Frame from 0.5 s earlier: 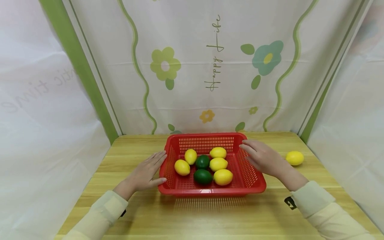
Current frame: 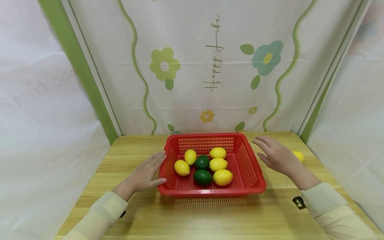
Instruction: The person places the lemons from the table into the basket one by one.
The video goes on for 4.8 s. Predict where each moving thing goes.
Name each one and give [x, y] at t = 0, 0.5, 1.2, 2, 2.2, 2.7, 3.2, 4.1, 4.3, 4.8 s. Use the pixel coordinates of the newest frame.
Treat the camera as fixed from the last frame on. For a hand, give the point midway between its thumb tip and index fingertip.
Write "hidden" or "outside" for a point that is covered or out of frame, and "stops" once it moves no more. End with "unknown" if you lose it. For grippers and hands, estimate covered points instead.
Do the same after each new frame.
right hand: [257, 148] [271, 144] [290, 147] [293, 156] [293, 157] stops

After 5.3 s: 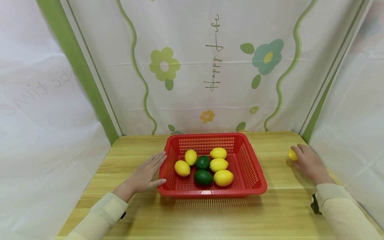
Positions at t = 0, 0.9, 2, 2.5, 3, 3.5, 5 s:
yellow lemon: [295, 154] [295, 142] [284, 138] [276, 139] [265, 140] [255, 143] [239, 157]
right hand: [295, 156] [296, 144] [285, 140] [278, 141] [266, 143] [255, 147] [239, 161]

